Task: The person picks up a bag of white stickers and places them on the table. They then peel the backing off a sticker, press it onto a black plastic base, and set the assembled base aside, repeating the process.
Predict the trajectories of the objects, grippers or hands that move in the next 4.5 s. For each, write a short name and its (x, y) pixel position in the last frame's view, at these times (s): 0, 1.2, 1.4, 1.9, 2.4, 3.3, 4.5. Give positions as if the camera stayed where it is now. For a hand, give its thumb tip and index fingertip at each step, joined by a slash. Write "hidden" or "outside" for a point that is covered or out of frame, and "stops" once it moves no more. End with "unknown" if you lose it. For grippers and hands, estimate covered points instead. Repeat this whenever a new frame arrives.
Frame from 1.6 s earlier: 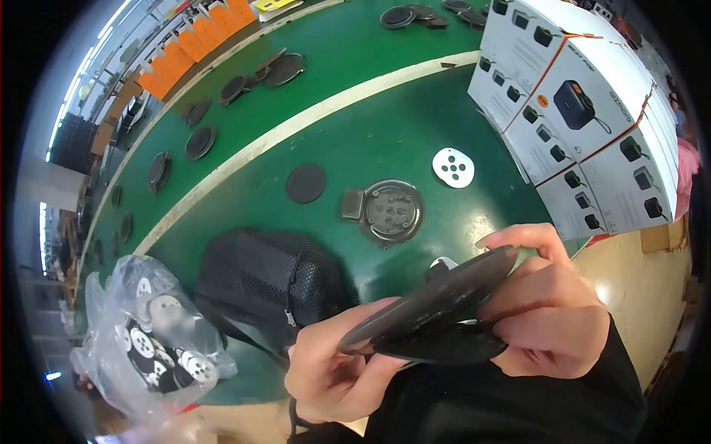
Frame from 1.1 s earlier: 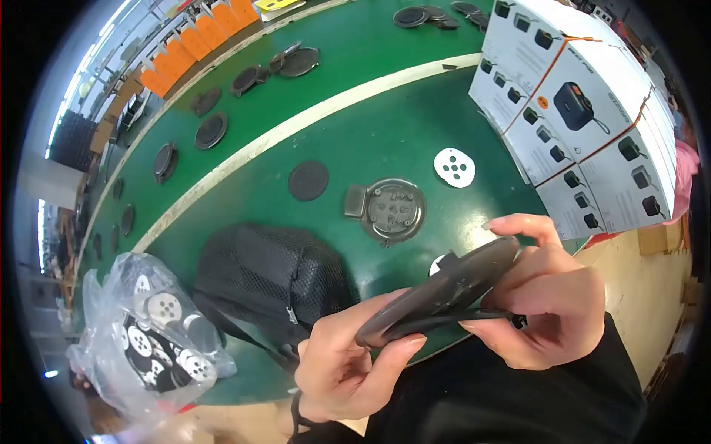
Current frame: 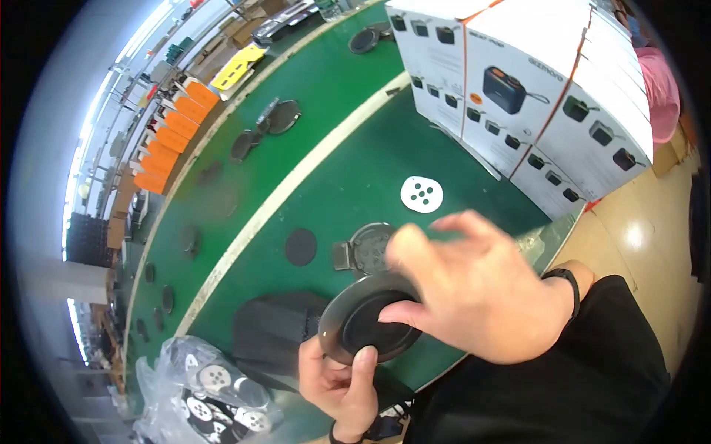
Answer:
round dark plastic base: (370, 319) (271, 141) stops
round black adhesive pad: (378, 323) (274, 137) stops
round dark plastic base: (268, 115) (268, 115) (275, 100) (303, 118) (359, 188) (351, 198) (351, 198)
round translucent plastic lid: (283, 117) (286, 99) (294, 88) (312, 107) (351, 167) (359, 157) (359, 157)
round black adhesive pad: (300, 246) (300, 246) (300, 246) (300, 246) (300, 246) (274, 322) (279, 350)
left hand: (363, 350)/(322, 322) (292, 402)/(225, 344) (288, 393)/(223, 339) (322, 413)/(252, 355) (302, 401)/(255, 356) (288, 371)/(227, 310) (298, 417)/(261, 354)
right hand: (389, 305)/(409, 261) (293, 86)/(302, 81) (296, 78)/(303, 77) (310, 99)/(319, 93) (369, 175)/(354, 138) (272, 366)/(272, 337) (273, 399)/(277, 400)

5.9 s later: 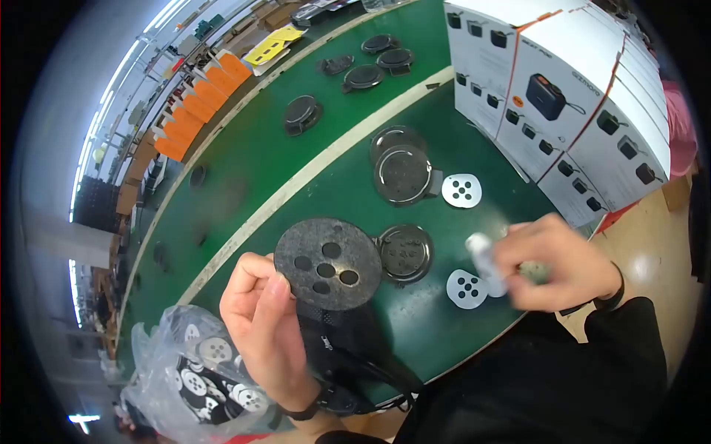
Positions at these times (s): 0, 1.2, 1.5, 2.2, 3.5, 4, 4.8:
round dark plastic base: (403, 174) (418, 169) (421, 164) (422, 281) (445, 304) (446, 330) (383, 296)
round black adhesive pad: (328, 264) (519, 258) (531, 253) (442, 343) hidden hidden (389, 314)
white sticker backing with holes: (485, 264) (420, 328) stops
left hand: (279, 280)/(279, 283) (407, 183)/(371, 147) (392, 185)/(386, 166) (387, 322)/(374, 275) (391, 415)/(377, 329) (300, 373)/(368, 364) (403, 344)/(350, 327)
right hand: (517, 286)/(523, 279) (527, 258)/(535, 246) (535, 255)/(544, 240) (471, 341)/(472, 330) (488, 328)/(499, 333) (478, 341)/(490, 351) (464, 331)/(484, 324)

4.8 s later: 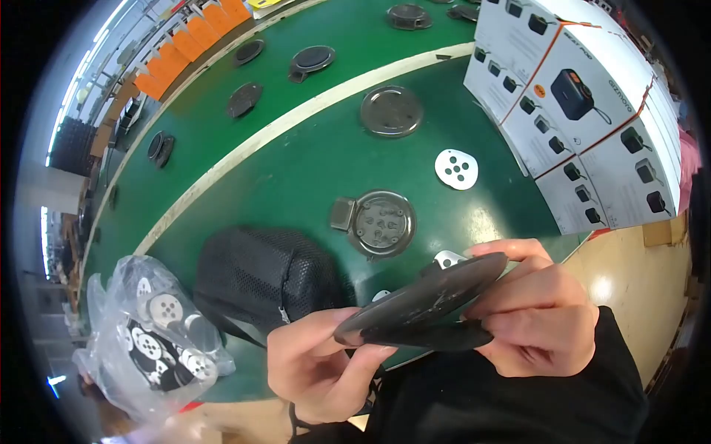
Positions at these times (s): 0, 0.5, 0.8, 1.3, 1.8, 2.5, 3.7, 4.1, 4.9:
round dark plastic base: (422, 299) (413, 287) (378, 295) (335, 265) (298, 53) stops
round black adhesive pad: (433, 336) (417, 312) (379, 313) (338, 273) (297, 50) stops
stack of white-backed round stickers: hidden hidden hidden hidden hidden hidden (175, 311) (179, 306) (154, 335)
left hand: (384, 339)/(320, 311) (388, 332)/(326, 307) (362, 331)/(298, 296) (336, 308)/(275, 268) (159, 391)/(154, 381) (144, 297)/(138, 316) (175, 311)/(151, 308) (185, 315)/(150, 286) (195, 340)/(167, 320)
right hand: (464, 333)/(494, 330) (451, 331)/(489, 326) (465, 299)/(531, 287) (402, 275)/(433, 242) (238, 129)/(246, 138) (264, 217)/(265, 224) (303, 223)/(299, 229) (317, 238)/(310, 245) (352, 251)/(340, 254)

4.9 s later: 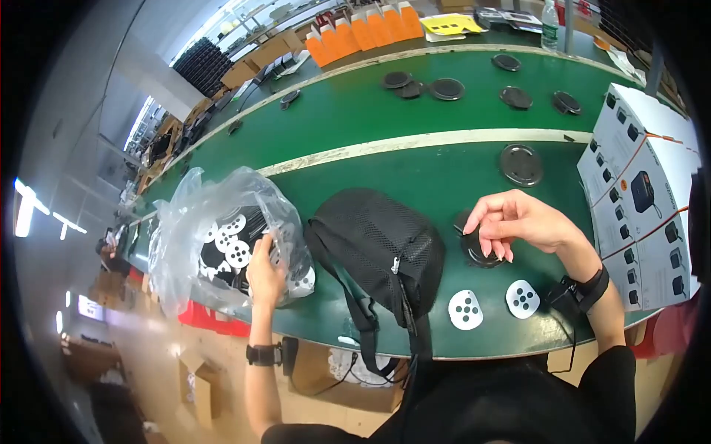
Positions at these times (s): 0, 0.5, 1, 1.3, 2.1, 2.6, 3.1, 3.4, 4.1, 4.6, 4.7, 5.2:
stack of white-backed round stickers: (247, 236) (223, 241) (387, 175) (445, 182) (452, 190) stops
round black adhesive pad: hidden hidden (412, 142) (472, 180) (499, 175) (505, 183) (503, 183) (500, 184) (498, 193) (495, 196) (504, 190) (506, 192)
white sticker backing with holes: hidden hidden (411, 142) (472, 180) (502, 173) (512, 177) (509, 175) (508, 176) (509, 186) (505, 189) (513, 185) (514, 185)
left hand: (283, 260)/(271, 231) (235, 247)/(212, 226) (398, 194)/(386, 138) (441, 197)/(457, 166) (470, 211)/(470, 163) (495, 230)/(483, 174) (487, 225)/(475, 178) (498, 229)/(478, 175) (484, 240)/(474, 185) (466, 243)/(480, 201) (482, 230)/(478, 181) (481, 233)/(479, 183)
right hand: (483, 231)/(472, 232) (429, 256)/(418, 258) (486, 150)/(475, 133) (486, 177)/(489, 178) (512, 201)/(522, 193) (509, 213)/(530, 210) (519, 212)/(525, 201) (516, 223)/(517, 207) (511, 235)/(519, 228) (512, 226)/(526, 213) (515, 229)/(527, 215) (519, 230)/(530, 212)

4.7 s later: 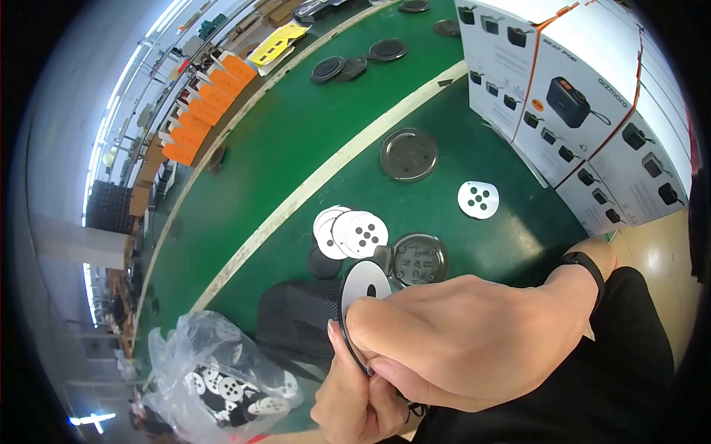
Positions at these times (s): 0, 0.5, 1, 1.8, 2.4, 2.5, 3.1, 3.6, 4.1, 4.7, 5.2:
round dark plastic base: (419, 261) (419, 261) (419, 261) (419, 261) (419, 261) (419, 261) (419, 261) (419, 261) (424, 261) (376, 270) (422, 321)
round black adhesive pad: (352, 310) (357, 309) (356, 299) (385, 283) (435, 295) (436, 293) (391, 288) (489, 337) (531, 243) (525, 292) (450, 417)
white sticker backing with holes: (364, 285) (366, 283) (363, 279) (385, 280) (441, 281) (443, 279) (493, 267) (492, 274) (491, 279) stops
left hand: (354, 364)/(318, 313) (359, 360)/(321, 315) (364, 358)/(330, 315) (340, 302)/(349, 302) (419, 311)/(414, 309) (429, 317)/(423, 312) (361, 302)/(359, 305) (466, 337)/(470, 335) (438, 296)/(436, 234) (380, 280)/(359, 224) (389, 336)/(373, 257)
right hand: (385, 361)/(386, 349) (388, 366)/(389, 343) (409, 349)/(395, 346) (484, 350)/(497, 317) (449, 332)/(461, 309) (444, 334)/(458, 307) (520, 285)/(518, 277) (488, 312)/(476, 320) (548, 237)/(555, 226) (544, 283)/(554, 267) (481, 396)/(483, 385)

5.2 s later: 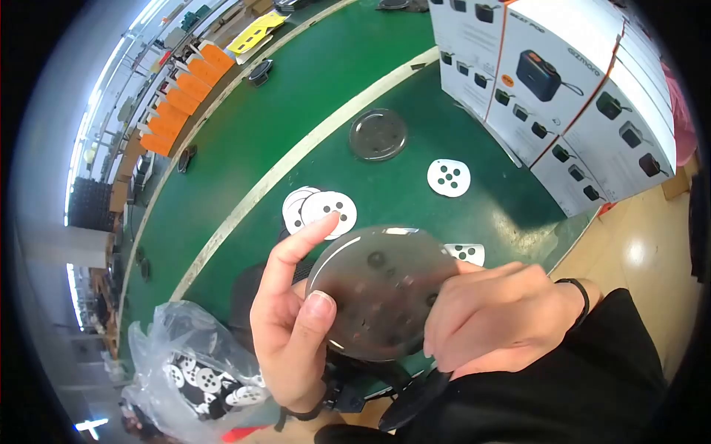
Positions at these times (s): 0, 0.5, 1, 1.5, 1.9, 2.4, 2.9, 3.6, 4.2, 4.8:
round dark plastic base: (383, 293) (415, 317) (444, 347) (451, 345) (452, 341) (437, 348) (447, 365) (447, 369) (405, 301) (389, 283)
round black adhesive pad: (416, 398) (441, 375) hidden hidden hidden hidden hidden hidden (408, 342) (402, 320)
left hand: (339, 302)/(326, 221) (339, 376)/(307, 303) (325, 416)/(343, 378) (345, 428)/(320, 392) (376, 432)/(363, 383) (371, 432)/(339, 370) outside/(341, 392) (315, 403)/(363, 307) (376, 343)/(335, 292) (370, 329)/(322, 277)
right hand: (450, 376)/(450, 361) (483, 343)/(507, 362) (504, 326)/(512, 367) (509, 360)/(508, 381) (509, 369)/(510, 373) (488, 361)/(507, 376) (500, 402)/(501, 394) (496, 388)/(500, 397) (477, 326)/(469, 344) (438, 317)/(458, 300)

